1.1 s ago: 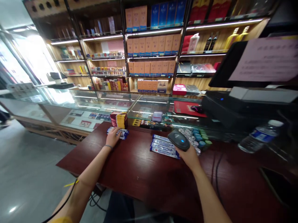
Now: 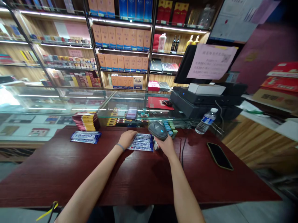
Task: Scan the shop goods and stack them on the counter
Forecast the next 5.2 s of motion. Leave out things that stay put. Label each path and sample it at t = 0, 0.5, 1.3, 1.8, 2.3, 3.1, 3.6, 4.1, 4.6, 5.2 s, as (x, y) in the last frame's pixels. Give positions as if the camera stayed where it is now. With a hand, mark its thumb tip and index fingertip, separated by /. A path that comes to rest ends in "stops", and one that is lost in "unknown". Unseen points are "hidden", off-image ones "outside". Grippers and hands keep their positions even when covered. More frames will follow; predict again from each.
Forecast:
black handheld barcode scanner: (158, 130) (150, 135) (146, 137) (147, 138) (148, 137) (150, 134) (160, 131) (161, 130) (156, 131) (149, 136)
blue and white stick packet: (142, 135) (121, 132) (118, 129) (91, 130) (87, 135) stops
blue and white stick packet: (142, 138) (142, 138) (142, 138) (142, 138) (142, 138) (142, 138) (142, 138) (143, 135) (118, 128) (115, 130)
left hand: (135, 136)/(139, 134) (117, 135)/(119, 134) (115, 133)/(117, 130) (87, 135)/(89, 128) (76, 142)/(82, 138) (101, 139)/(104, 132) (137, 136)/(140, 132) (137, 135)/(139, 135) (120, 132)/(122, 128) (118, 134)/(119, 131)
right hand: (154, 136)/(155, 130) (145, 142)/(147, 132) (144, 144)/(145, 135) (144, 144)/(146, 135) (144, 143)/(147, 135) (146, 141)/(148, 134) (155, 137)/(157, 135) (156, 136)/(157, 135) (151, 137)/(154, 143) unknown

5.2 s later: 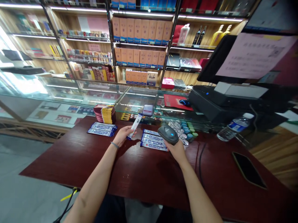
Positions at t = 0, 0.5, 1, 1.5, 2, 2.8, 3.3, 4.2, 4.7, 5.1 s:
black handheld barcode scanner: (167, 136) (160, 139) (163, 136) (166, 136) (167, 136) (168, 136) (178, 132) (180, 133) (167, 136) (160, 137)
blue and white stick packet: (136, 126) (137, 127) (133, 124) (121, 124) (103, 127) (104, 126) (104, 126) (104, 126) hidden hidden
blue and white stick packet: (152, 133) (152, 133) (152, 133) (152, 133) (152, 133) (152, 133) (152, 133) (152, 129) (135, 123) (137, 127)
left hand: (135, 130)/(136, 127) (135, 131)/(135, 129) (132, 127)/(133, 125) (114, 130)/(117, 124) (94, 133)/(99, 129) (99, 135)/(102, 128) (144, 137)/(147, 131) (145, 133)/(146, 131) (132, 127)/(135, 127) (135, 130)/(135, 129)

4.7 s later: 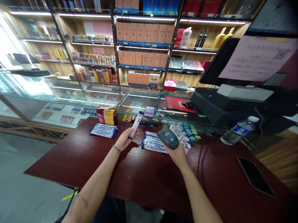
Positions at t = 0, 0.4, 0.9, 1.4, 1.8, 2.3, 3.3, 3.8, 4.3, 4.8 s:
black handheld barcode scanner: (169, 138) (161, 139) (162, 140) (165, 138) (165, 137) (165, 139) (167, 138) (176, 135) stops
blue and white stick packet: (136, 125) (139, 129) (139, 128) (136, 125) (112, 115) (105, 129) stops
blue and white stick packet: hidden hidden hidden hidden hidden hidden hidden (157, 140) (157, 140) (156, 133)
left hand: (134, 129)/(136, 128) (136, 131)/(137, 130) (136, 131)/(136, 130) (135, 130)/(136, 127) (114, 124)/(112, 118) (94, 137)/(100, 132) (95, 138)/(101, 133) (129, 133)/(132, 128) (151, 144)/(153, 138) (149, 138)/(150, 134)
right hand: (163, 144)/(165, 136) (160, 146)/(163, 136) (160, 147)/(162, 138) (162, 145)/(164, 136) (162, 144)/(165, 135) (162, 145)/(165, 137) (163, 144)/(167, 135) (171, 141)/(173, 133) stops

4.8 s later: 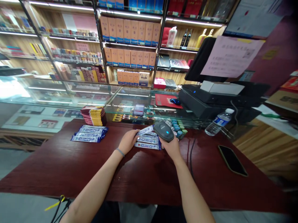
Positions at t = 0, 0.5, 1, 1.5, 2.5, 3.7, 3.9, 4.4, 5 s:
black handheld barcode scanner: (163, 131) (154, 135) (155, 135) (156, 135) (156, 135) (163, 131) (164, 130) (163, 131) (155, 135)
blue and white stick packet: (146, 131) (129, 125) (129, 125) (120, 122) (87, 138) (84, 142) stops
blue and white stick packet: (147, 146) (147, 146) (147, 146) (147, 146) (147, 146) (147, 146) (147, 146) (144, 133) (129, 127)
left hand: (139, 136)/(140, 132) (126, 128)/(130, 128) (126, 127)/(129, 128) (123, 124)/(121, 120) (78, 144)/(83, 138) (145, 139)/(147, 133) (148, 148)/(148, 141) (140, 135)/(141, 138) (127, 127)/(130, 127)
right hand: (159, 137)/(161, 131) (152, 142)/(155, 131) (153, 142)/(155, 133) (153, 142)/(156, 131) (153, 141)/(156, 131) (159, 137)/(161, 129) (160, 137)/(162, 128) (159, 137)/(161, 130) (153, 142)/(155, 134)

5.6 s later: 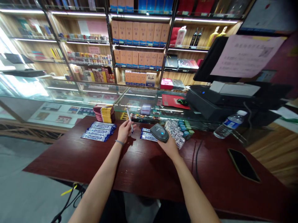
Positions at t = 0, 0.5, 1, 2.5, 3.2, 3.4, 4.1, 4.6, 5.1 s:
black handheld barcode scanner: (160, 133) (150, 135) (148, 137) (170, 129) (170, 129) (164, 131) (157, 137) (157, 136) (158, 135)
blue and white stick packet: (130, 120) (104, 127) (96, 137) (92, 139) stops
blue and white stick packet: (149, 138) (149, 138) (149, 138) (149, 138) (145, 126) (139, 125) (132, 121) (131, 121) (110, 112)
left hand: (132, 121)/(132, 119) (104, 130)/(104, 124) (88, 141)/(92, 136) (151, 140)/(153, 135) (142, 129)/(144, 129) (138, 126)/(140, 126) (132, 124)/(133, 123) (130, 124)/(132, 122) (114, 117)/(113, 114)
right hand: (158, 139)/(159, 131) (149, 142)/(151, 134) (147, 144)/(149, 135) (166, 134)/(168, 128) (165, 135)/(168, 129) (161, 137)/(165, 128) (156, 144)/(156, 133) (157, 144)/(157, 133) (155, 142)/(156, 134)

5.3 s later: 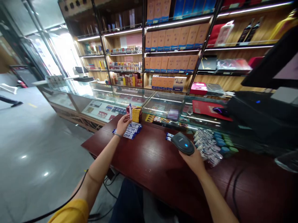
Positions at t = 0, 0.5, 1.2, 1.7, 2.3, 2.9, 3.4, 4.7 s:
black handheld barcode scanner: (183, 144) (181, 144) (190, 142) (201, 140) (201, 139) (192, 141) (185, 143) (179, 143)
blue and white stick packet: (130, 113) (132, 124) (132, 124) (132, 123) (132, 123) (132, 123) (132, 123) hidden
blue and white stick packet: (169, 139) (169, 139) (169, 139) (169, 139) (186, 145) (159, 121) (163, 127) (130, 122)
left hand: (133, 120)/(131, 115) (127, 125)/(131, 123) (139, 126)/(143, 123) (173, 140)/(176, 137) (176, 143)/(178, 143) (157, 125)/(160, 125) (158, 128)/(159, 129) (127, 125)/(128, 122)
right hand: (179, 150)/(182, 141) (177, 150)/(181, 140) (186, 147)/(188, 141) (195, 145)/(197, 138) (196, 145)/(197, 140) (189, 147)/(192, 138) (184, 150)/(186, 141) (176, 149)/(180, 141)

